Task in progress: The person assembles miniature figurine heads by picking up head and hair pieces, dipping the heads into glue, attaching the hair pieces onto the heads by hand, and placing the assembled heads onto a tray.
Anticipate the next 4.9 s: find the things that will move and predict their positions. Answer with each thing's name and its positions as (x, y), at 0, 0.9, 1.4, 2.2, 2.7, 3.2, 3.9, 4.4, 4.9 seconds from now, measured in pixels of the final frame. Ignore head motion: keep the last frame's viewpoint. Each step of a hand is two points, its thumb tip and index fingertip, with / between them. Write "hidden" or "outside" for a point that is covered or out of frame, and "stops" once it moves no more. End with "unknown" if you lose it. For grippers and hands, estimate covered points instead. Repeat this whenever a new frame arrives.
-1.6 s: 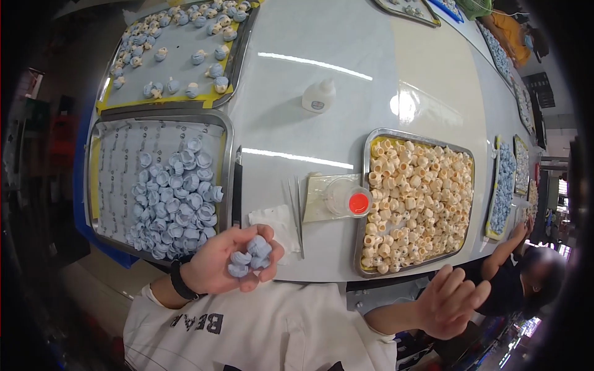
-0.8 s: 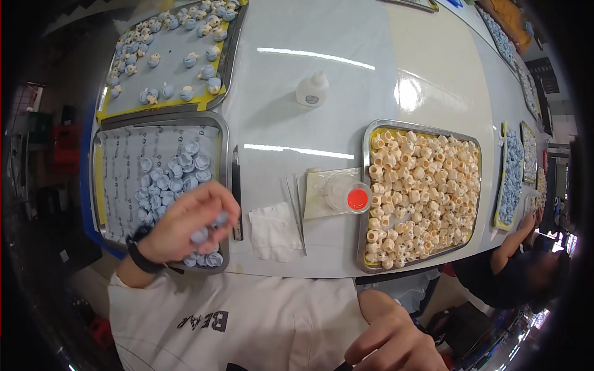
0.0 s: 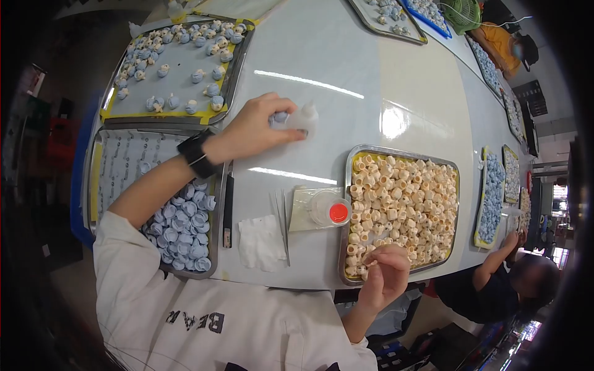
white glue bottle: (303, 120) (313, 264) (317, 252) (316, 258) stops
handful of blue hair pieces: (278, 118) (281, 257) (260, 230) (261, 225) (260, 225) (261, 226) (261, 227) (262, 228) (266, 233)
left hand: (302, 138)/(293, 117) (307, 283)/(305, 258) (265, 235)/(284, 225) (269, 226)/(281, 214) (271, 228)/(280, 216) (270, 229)/(279, 219) (271, 230)/(278, 219) (275, 236)/(281, 224) (283, 240)/(286, 229)
right hand: (371, 266)/(381, 255) (305, 285)/(296, 275) (322, 259)/(305, 266) (322, 270)/(301, 268) (321, 270)/(299, 266) (325, 270)/(300, 263) stops

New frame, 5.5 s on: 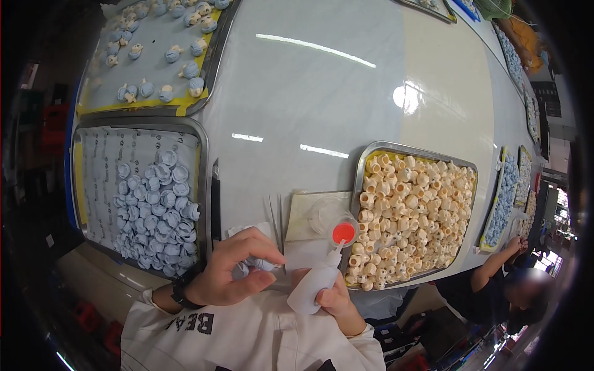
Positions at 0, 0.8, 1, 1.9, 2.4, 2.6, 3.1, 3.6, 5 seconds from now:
white glue bottle: (314, 284) (313, 285) (314, 285) (311, 286) (310, 285) (310, 285) (311, 285) (311, 284) (289, 119)
handful of blue hair pieces: (253, 266) (253, 267) (253, 267) (254, 267) (255, 267) (256, 267) (256, 267) (254, 271) (258, 119)
left hand: (272, 279)/(278, 260) (272, 280)/(279, 260) (273, 280)/(279, 259) (274, 279)/(279, 260) (273, 277)/(280, 259) (274, 278)/(281, 260) (273, 276)/(280, 260) (274, 285)/(280, 262) (274, 141)/(267, 113)
right hand: (322, 298)/(295, 283) (321, 299)/(297, 291) (320, 299)/(298, 291) (315, 301)/(296, 287) (317, 299)/(292, 282) (317, 299)/(293, 283) (318, 299)/(295, 285) (316, 299)/(295, 282) (387, 250)/(400, 241)

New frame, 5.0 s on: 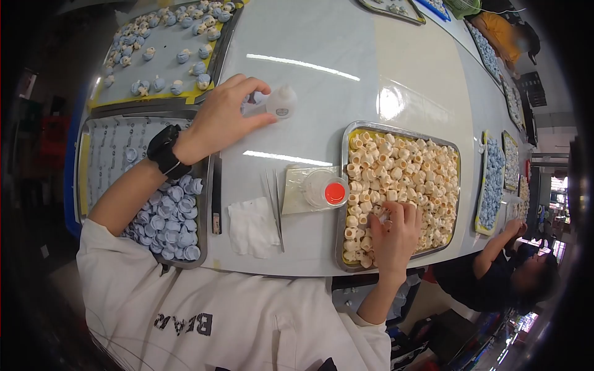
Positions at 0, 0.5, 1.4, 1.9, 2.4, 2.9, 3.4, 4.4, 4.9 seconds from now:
metal tray of cream figurine heads: (400, 196) (400, 196) (400, 196) (400, 196) (400, 196) (404, 191) (420, 182) (421, 174) (421, 174)
handful of blue hair pieces: (257, 97) (219, 252) (244, 239) (214, 232) (221, 242) (219, 234) (238, 232) (215, 291) outside
left hand: (270, 115)/(264, 93) (224, 260)/(240, 254) (242, 242)/(256, 233) (206, 233)/(221, 222) (215, 244)/(231, 238) (215, 233)/(229, 227) (229, 228)/(243, 220) (210, 297)/(227, 281) outside
right hand: (379, 218)/(390, 206) (381, 217)/(391, 207) (342, 233)/(351, 225) (398, 258)/(419, 268) (411, 257)/(421, 255) (422, 244)/(432, 232) (456, 206)/(462, 190) unknown

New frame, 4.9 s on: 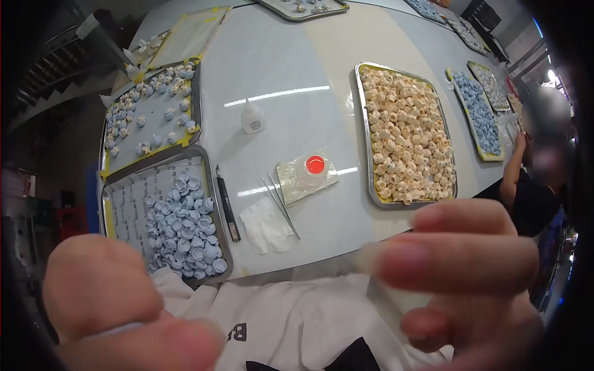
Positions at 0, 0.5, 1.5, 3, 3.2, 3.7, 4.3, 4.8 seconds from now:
handful of blue hair pieces: (121, 328) (73, 320) hidden (257, 207) (257, 205) (267, 231) (263, 219) (262, 217)
cream figurine head: hidden hidden hidden hidden hidden (306, 207) (336, 189) (349, 159)
blue hair piece: hidden hidden hidden hidden hidden (286, 230) (282, 216) (280, 217)

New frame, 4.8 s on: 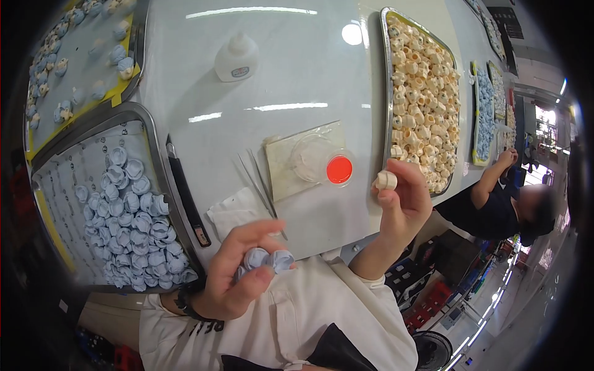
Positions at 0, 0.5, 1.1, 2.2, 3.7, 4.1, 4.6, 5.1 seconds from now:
glue stand block with red cap: (306, 160) (308, 161) (312, 165) (325, 177) stops
handful of blue hair pieces: (254, 260) (273, 247) (276, 251) (281, 281) (260, 269) (262, 272) (261, 279) (271, 290)
cream figurine head: (386, 181) (365, 190) (367, 204) (329, 279) (336, 271) (311, 270) (307, 270) (326, 300)
blue hair piece: (281, 262) (297, 249) (300, 255) (307, 282) (299, 267) (300, 269) (297, 268) (317, 294)
left hand: (264, 270)/(273, 223) (284, 251)/(269, 193) (288, 257)/(273, 195) (296, 293)/(317, 269) (288, 282)/(292, 250) (297, 283)/(297, 254) (295, 283)/(297, 260) (295, 303)/(284, 235)
right hand: (381, 194)/(391, 164) (373, 189)/(363, 181) (370, 203)/(366, 198) (320, 291)/(333, 267) (327, 283)/(341, 256) (313, 277)/(317, 258) (300, 275)/(312, 265) (315, 313)/(313, 258)

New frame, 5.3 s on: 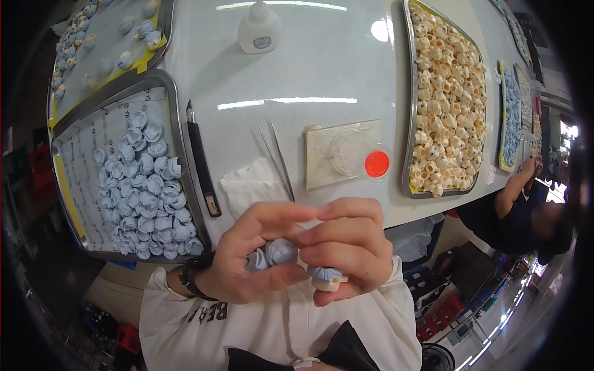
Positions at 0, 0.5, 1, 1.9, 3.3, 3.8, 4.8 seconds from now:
handful of blue hair pieces: (273, 255) (237, 258) (136, 237) (288, 239) (260, 234) (256, 229) (261, 231)
blue hair piece: (324, 273) (263, 250) hidden hidden hidden hidden hidden
cream figurine head: hidden hidden hidden (342, 249) (385, 168) (386, 168) (308, 238)
blue hair piece: hidden hidden hidden (297, 249) (294, 239) (292, 235) (299, 234)
left hand: (301, 276)/(303, 205) (282, 276)/(272, 245) (141, 242)/(187, 201) (287, 240)/(319, 222) (278, 245)/(304, 226) (280, 245)/(302, 219) (299, 245)/(294, 230)
right hand: (311, 302)/(307, 246) (317, 298)/(342, 231) (451, 158)/(455, 152) (324, 256)/(341, 220) (371, 184)/(393, 149) (374, 181)/(395, 152) (305, 230)/(307, 209)

